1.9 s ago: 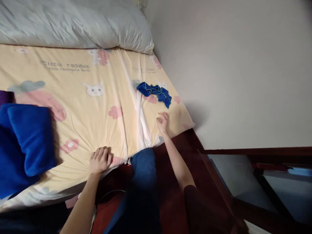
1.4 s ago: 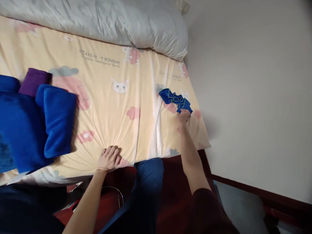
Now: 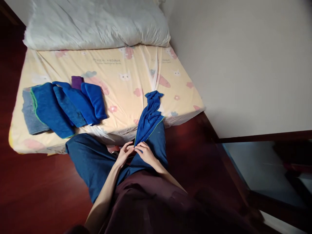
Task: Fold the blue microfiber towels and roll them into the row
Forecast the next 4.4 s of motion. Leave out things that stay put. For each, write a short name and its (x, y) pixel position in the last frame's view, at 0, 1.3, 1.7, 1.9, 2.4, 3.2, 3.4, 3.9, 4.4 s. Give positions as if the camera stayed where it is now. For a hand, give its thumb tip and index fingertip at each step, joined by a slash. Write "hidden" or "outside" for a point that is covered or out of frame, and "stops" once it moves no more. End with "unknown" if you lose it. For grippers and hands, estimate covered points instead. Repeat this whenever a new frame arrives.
blue microfiber towel with green trim: (149, 117) (147, 118) (148, 114) (147, 113) (147, 113) (145, 117) (144, 117) stops
left hand: (133, 148)/(133, 142) (126, 147)/(127, 144) (134, 144)/(133, 138) (134, 142)/(136, 135) (130, 138)/(129, 135) (120, 144)/(123, 144) (117, 146)/(120, 148) (122, 153)/(123, 145) (126, 152)/(125, 153)

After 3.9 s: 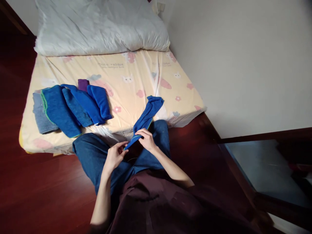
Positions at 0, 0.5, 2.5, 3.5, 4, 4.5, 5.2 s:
blue microfiber towel with green trim: (146, 117) (147, 117) (144, 101) (164, 93) (148, 106) (143, 104) (146, 99)
left hand: (128, 149)/(128, 142) (133, 147)/(132, 149) (43, 52)/(43, 54) (115, 58)/(106, 60) unknown
right hand: (140, 136)/(133, 135) (142, 136)/(136, 136) (210, 82)/(209, 82) (221, 75)/(221, 74) (178, 84)/(179, 84) (164, 84)/(166, 81) (152, 89)/(152, 85)

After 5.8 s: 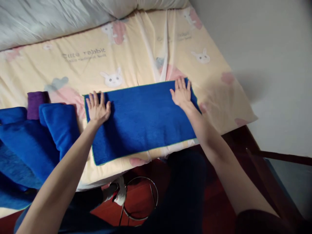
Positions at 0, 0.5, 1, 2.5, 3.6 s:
left hand: (110, 102)/(102, 93) (140, 138)/(137, 125) (107, 153)/(99, 142) (104, 165)/(97, 151) (141, 219)/(146, 211)
right hand: (171, 88)/(175, 79) (149, 131)/(149, 118) (195, 125)/(200, 112) (164, 172)/(163, 156) (150, 163)/(153, 145)

